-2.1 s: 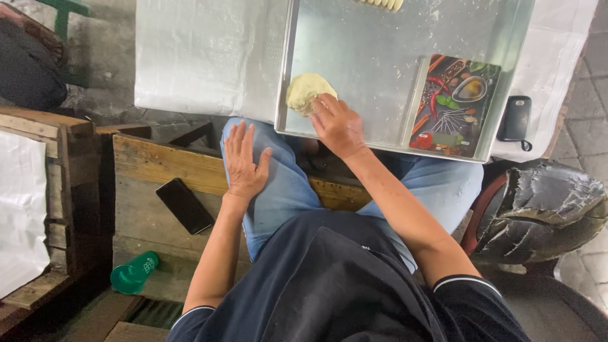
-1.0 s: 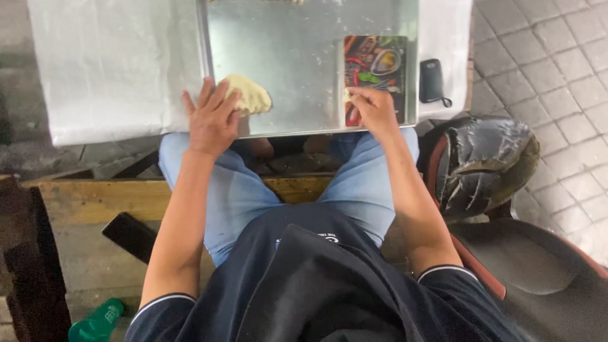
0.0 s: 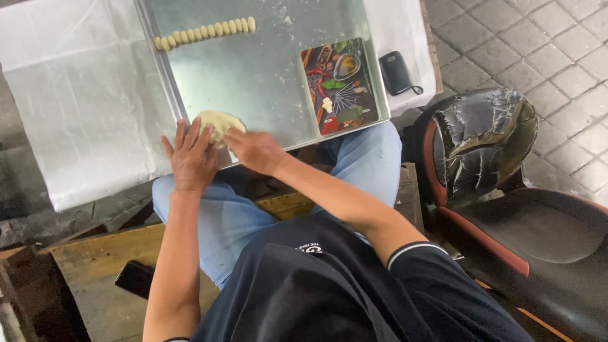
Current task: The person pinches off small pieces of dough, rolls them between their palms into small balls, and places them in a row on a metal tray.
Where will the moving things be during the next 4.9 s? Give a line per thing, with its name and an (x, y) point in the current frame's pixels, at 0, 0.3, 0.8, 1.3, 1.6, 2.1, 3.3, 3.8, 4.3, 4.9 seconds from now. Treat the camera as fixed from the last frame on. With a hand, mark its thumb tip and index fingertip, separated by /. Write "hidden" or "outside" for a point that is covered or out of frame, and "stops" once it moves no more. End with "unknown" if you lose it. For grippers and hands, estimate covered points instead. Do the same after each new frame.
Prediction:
small dough piece: (327, 105) (327, 105) (327, 105) (327, 105) (325, 100) (326, 100) (271, 170) (267, 169) (266, 167) (270, 173)
left hand: (214, 142)/(211, 125) (215, 142)/(213, 124) (214, 143)/(212, 126) (214, 143)/(211, 125) (213, 142)/(210, 124) (231, 162)/(221, 149) (264, 181)/(261, 174) (259, 178)/(261, 173) (260, 184)/(258, 174) (261, 182)/(261, 180)
right hand: (236, 142)/(232, 143) (236, 139)/(233, 143) (232, 141)/(232, 146) (296, 119)/(293, 119) (326, 100)/(326, 98) (328, 101)/(334, 94) (277, 164)/(277, 161) (276, 170)/(277, 165) (277, 165)/(279, 165) (281, 171)/(277, 166)

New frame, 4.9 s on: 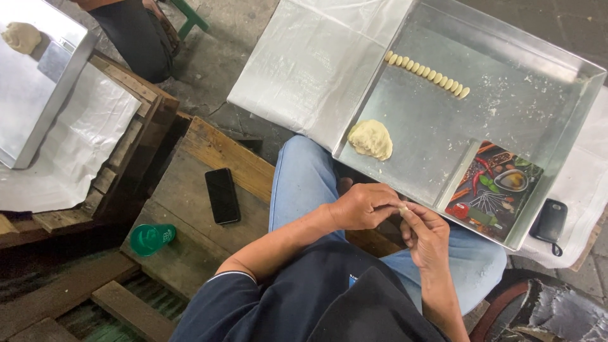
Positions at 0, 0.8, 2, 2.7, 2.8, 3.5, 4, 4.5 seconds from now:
small dough piece: (402, 207) (398, 212) (399, 204) (401, 213) (398, 205) (412, 204) (420, 194) (416, 204)
left hand: (399, 209)/(404, 208) (399, 214)/(406, 204) (400, 205)/(401, 199) (401, 211)/(405, 200) (402, 205)/(403, 197) (408, 204)/(410, 206) (414, 204)/(421, 195) (413, 203)/(419, 197)
right hand: (405, 213)/(405, 206) (408, 210)/(402, 210) (401, 210)/(403, 203) (407, 209)/(398, 210) (405, 211)/(399, 209) (411, 207)/(413, 205) (421, 197)/(420, 205) (413, 212)/(420, 202)

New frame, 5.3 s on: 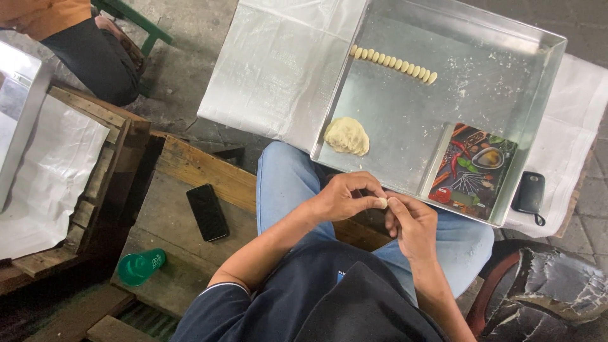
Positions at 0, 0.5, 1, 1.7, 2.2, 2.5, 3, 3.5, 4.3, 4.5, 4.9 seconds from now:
small dough piece: (382, 202) (408, 194) (408, 214) (406, 201) (411, 204) (407, 203) (403, 207) (397, 202) (408, 205) (406, 217) (403, 205)
left hand: (385, 203)/(387, 193) (404, 198)/(406, 197) (403, 212)/(412, 210) (403, 200)/(414, 195) (409, 200)/(418, 197) (401, 200)/(405, 198) (404, 206)/(413, 198) (395, 197)/(397, 194) (404, 202)/(410, 203) (408, 218)/(409, 216) (405, 205)/(412, 196)
right hand: (391, 201)/(387, 204) (408, 193)/(404, 196) (410, 208)/(405, 214) (404, 205)/(409, 202) (408, 209)/(418, 197) (407, 209)/(416, 202) (408, 208)/(399, 212) (399, 212)/(409, 201) (405, 206)/(412, 199) (409, 209)/(408, 207) (414, 199)/(403, 205)

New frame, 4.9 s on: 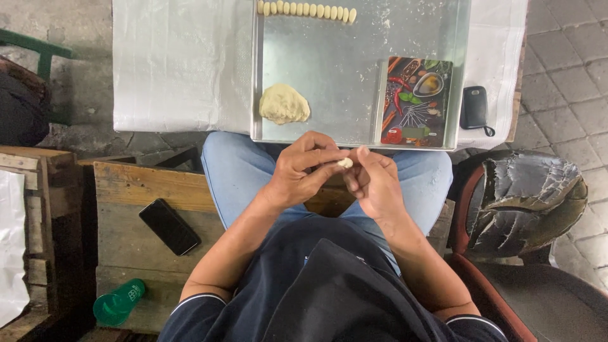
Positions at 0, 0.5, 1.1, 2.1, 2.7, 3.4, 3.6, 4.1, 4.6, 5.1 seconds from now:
small dough piece: (345, 162) (341, 167) (333, 157) (342, 164) (339, 169) (344, 157) (347, 161) (336, 164) (344, 166) (344, 159)
left hand: (343, 163)/(346, 151) (337, 168)/(340, 160) (333, 159)/(331, 152) (337, 165)/(340, 160) (339, 172)/(339, 159) (339, 158)/(343, 153) (342, 163)/(345, 154) (336, 166)/(335, 161) (338, 163)/(337, 159) (338, 160)/(338, 153)
right hand: (357, 152)/(348, 161) (349, 164)/(347, 159) (342, 166)/(342, 155) (348, 166)/(347, 160) (342, 159)/(342, 168) (347, 160)/(346, 155) (351, 159)/(349, 154) (346, 160)/(344, 168) (346, 168)/(349, 163) (348, 160)/(344, 163)

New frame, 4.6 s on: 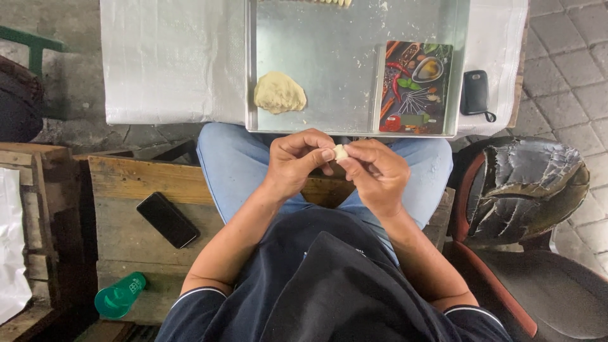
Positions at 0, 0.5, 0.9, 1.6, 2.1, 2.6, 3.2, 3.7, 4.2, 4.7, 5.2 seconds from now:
small dough piece: (340, 153) (340, 146) (341, 138) (338, 146) (340, 144) (340, 149) (335, 155) (339, 159) (340, 164) (339, 162) (337, 156)
left hand: (334, 151)/(334, 146) (334, 147)/(334, 140) (331, 143)/(340, 138) (335, 147)/(337, 141) (336, 145)/(337, 142) (334, 153)/(335, 139) (338, 155)/(339, 146) (337, 162)/(338, 151) (334, 164)/(338, 161) (335, 163)/(338, 159) (333, 160)/(335, 149)
right hand: (343, 155)/(345, 150) (345, 147)/(340, 150) (341, 145)/(339, 144) (346, 152)/(344, 142) (343, 153)/(346, 140) (340, 154)/(342, 145) (332, 162)/(342, 155) (346, 164)/(353, 156) (345, 166)/(351, 159) (343, 163)/(350, 157) (343, 159)/(347, 154)

